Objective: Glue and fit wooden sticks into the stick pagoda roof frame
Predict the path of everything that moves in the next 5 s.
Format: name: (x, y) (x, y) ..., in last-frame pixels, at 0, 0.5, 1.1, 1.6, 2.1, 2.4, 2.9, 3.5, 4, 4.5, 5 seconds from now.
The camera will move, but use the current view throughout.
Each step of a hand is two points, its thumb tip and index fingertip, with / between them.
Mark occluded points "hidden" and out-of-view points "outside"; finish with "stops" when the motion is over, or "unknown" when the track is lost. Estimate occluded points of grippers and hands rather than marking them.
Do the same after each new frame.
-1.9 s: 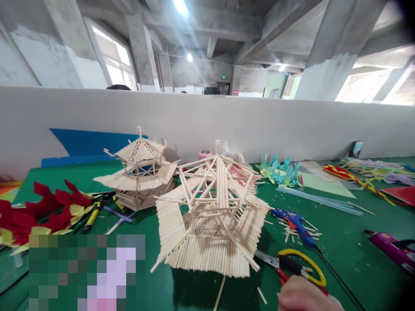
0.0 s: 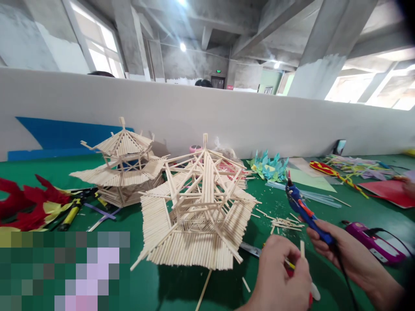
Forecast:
blue hot glue gun: (303, 210) (316, 214) (298, 172) (279, 181) (275, 178) (278, 181) (275, 183) (277, 186) (279, 192) (283, 201) (282, 207)
short wooden stick: (302, 251) (293, 233) (196, 225) (189, 199) (188, 196) stops
left hand: (301, 263)/(305, 270) (291, 238)/(297, 248) (181, 237)/(193, 226) (178, 211)/(188, 200) (177, 213)/(186, 201) (176, 213)/(186, 202) (177, 211)/(187, 201) stops
right hand: (312, 220)/(315, 235) (321, 231)/(312, 233) (288, 197)/(288, 187) (274, 207)/(268, 190) (268, 201)/(265, 184) (270, 206)/(264, 187) (271, 205)/(263, 186) (273, 211)/(265, 191) (273, 218)/(264, 197) (277, 227)/(271, 203) (278, 230)/(268, 207)

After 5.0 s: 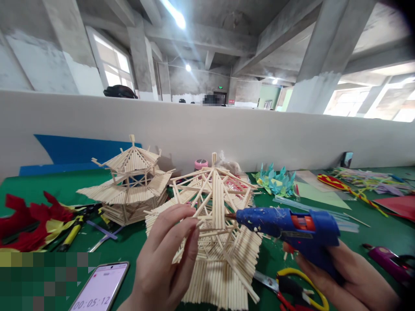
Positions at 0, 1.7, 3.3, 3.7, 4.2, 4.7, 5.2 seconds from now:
blue hot glue gun: (297, 229) hidden (293, 235) (282, 243) (280, 252) stops
short wooden stick: (203, 218) (204, 218) hidden outside (256, 295) (241, 222) (229, 210)

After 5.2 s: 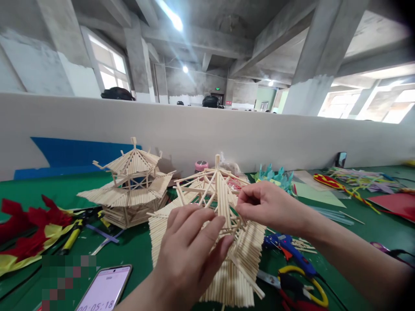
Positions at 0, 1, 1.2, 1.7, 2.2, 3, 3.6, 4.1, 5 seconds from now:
short wooden stick: (233, 210) (230, 202) (229, 203) (230, 201) (230, 199) stops
left hand: (222, 236)/(227, 225) (231, 227)/(233, 220) (229, 227)/(233, 219) (227, 225)/(232, 219) (230, 225)/(236, 219) (229, 226)/(234, 219) stops
right hand: (245, 211)/(249, 219) (239, 211)/(245, 217) (239, 210)/(245, 217) (239, 209)/(244, 217) (235, 194)/(237, 185) (229, 197)/(227, 184) (229, 198)/(223, 181) (229, 198)/(221, 182) (227, 190)/(223, 183)

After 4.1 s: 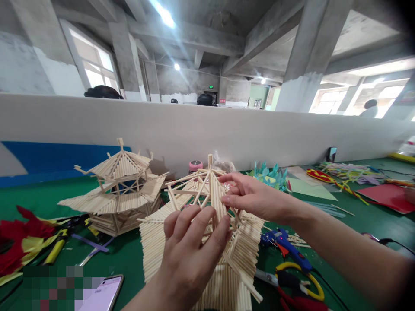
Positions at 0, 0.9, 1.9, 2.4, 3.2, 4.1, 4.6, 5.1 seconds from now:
left hand: (223, 231)/(229, 220) (221, 233)/(227, 222) (221, 233)/(228, 221) (221, 231)/(228, 221) (223, 228)/(228, 223) (224, 230)/(230, 221) (227, 248)/(234, 238) outside
right hand: (222, 201)/(215, 184) (220, 192)/(217, 185) (221, 189)/(216, 184) (220, 194)/(216, 186) (222, 195)/(216, 186) (223, 193)/(216, 187) (241, 185)/(231, 179) (309, 279)/(305, 270)

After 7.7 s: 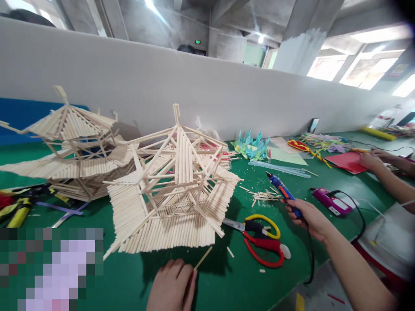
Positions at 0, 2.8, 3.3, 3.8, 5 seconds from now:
right hand: (286, 200)/(282, 202) (267, 199)/(265, 199) (250, 196)/(245, 189) (254, 197)/(252, 199) (246, 205)/(250, 205)

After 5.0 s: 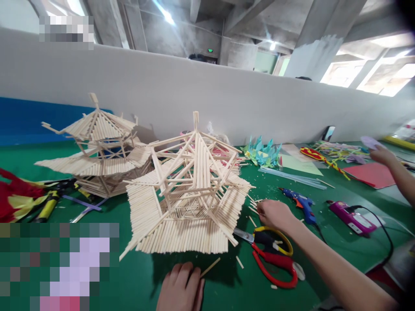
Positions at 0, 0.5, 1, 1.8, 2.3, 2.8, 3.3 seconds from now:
short wooden stick: (257, 207) (267, 188) (226, 163) (211, 168) stops
right hand: (257, 213)/(261, 213) (264, 191)/(264, 196) (228, 167)/(231, 178) (217, 169)/(226, 177) (217, 170)/(227, 174) (214, 159)/(211, 159) (208, 166)/(209, 153)

